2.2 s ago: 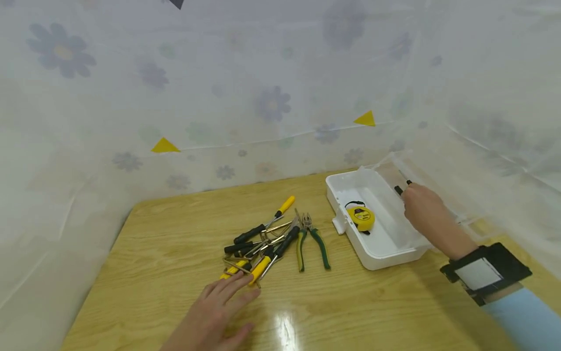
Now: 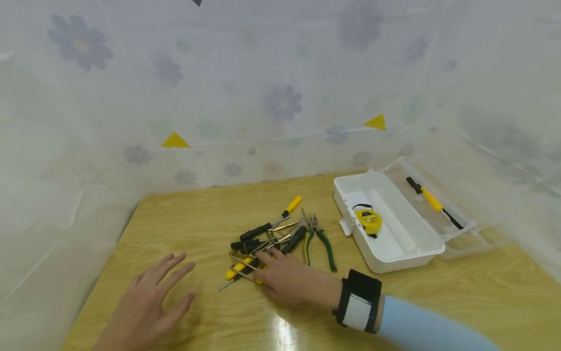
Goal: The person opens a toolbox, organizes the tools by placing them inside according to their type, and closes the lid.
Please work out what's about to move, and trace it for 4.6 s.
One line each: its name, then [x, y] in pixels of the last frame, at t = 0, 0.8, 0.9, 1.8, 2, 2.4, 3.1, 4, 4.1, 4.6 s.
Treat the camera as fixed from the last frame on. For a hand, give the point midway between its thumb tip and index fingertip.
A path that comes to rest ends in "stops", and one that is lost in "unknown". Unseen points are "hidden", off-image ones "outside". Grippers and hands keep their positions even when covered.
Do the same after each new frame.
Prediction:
yellow-handled screwdriver: [259, 279] [286, 265] [300, 255] [320, 244] [332, 229] [398, 203] [418, 210] [434, 214] [436, 214] [445, 216]
left hand: [199, 280] [201, 282] [201, 282] [203, 286] [214, 287] [255, 296] [268, 306] [264, 304] [264, 304] [253, 293]
right hand: [259, 281] [286, 270] [297, 260] [333, 252] [348, 241] [409, 221] [428, 225] [409, 217] [409, 218] [361, 211]

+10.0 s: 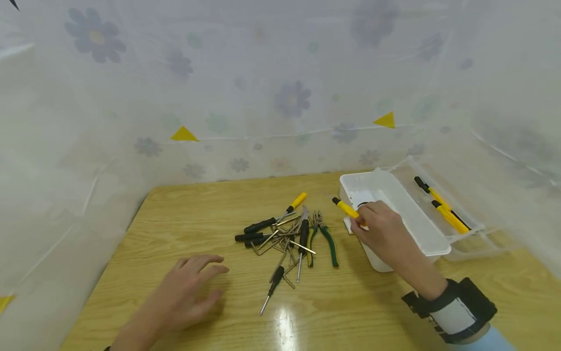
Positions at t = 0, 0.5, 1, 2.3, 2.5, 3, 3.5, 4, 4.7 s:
yellow-handled screwdriver: [347, 209] [416, 202] [433, 211] stops
small black screwdriver: [276, 279] [276, 279] [276, 279] [276, 279] [276, 279] [276, 279] [276, 279] [276, 292] [310, 261]
left hand: [227, 281] [258, 293] [272, 301] [260, 298] [246, 293] [212, 284] [203, 284] stops
right hand: [360, 224] [422, 218] [437, 226] [408, 211] [399, 212] [324, 243] [278, 285] [288, 290] [313, 264]

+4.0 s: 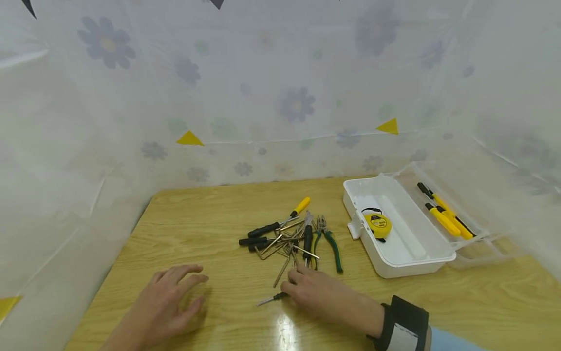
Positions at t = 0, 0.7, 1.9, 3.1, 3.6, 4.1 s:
small black screwdriver: [280, 295] [315, 264] [439, 218] [418, 200] [395, 183] [395, 183]
left hand: [208, 289] [209, 290] [270, 303] [274, 307] [273, 305] [265, 305]
right hand: [292, 294] [317, 268] [441, 224] [417, 212] [410, 205] [392, 196]

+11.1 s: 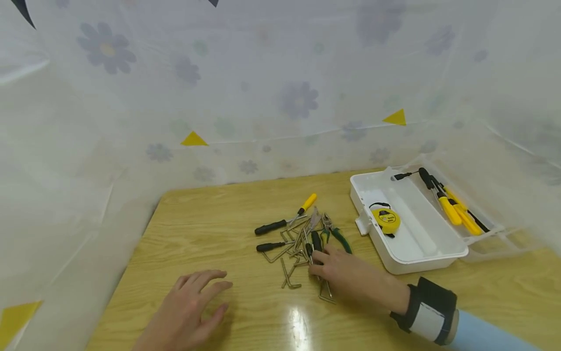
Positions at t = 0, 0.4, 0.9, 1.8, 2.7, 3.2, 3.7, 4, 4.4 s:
large black-handled screwdriver: [317, 246] [322, 254] [333, 256] [334, 253] [424, 193] [425, 187] [418, 177] [421, 182] [421, 182]
left hand: [232, 295] [235, 295] [237, 289] [234, 294] [283, 299] [289, 306] [284, 305] [267, 299] [248, 300]
right hand: [322, 276] [328, 283] [356, 267] [359, 271] [439, 218] [441, 210] [422, 199] [377, 201] [312, 252]

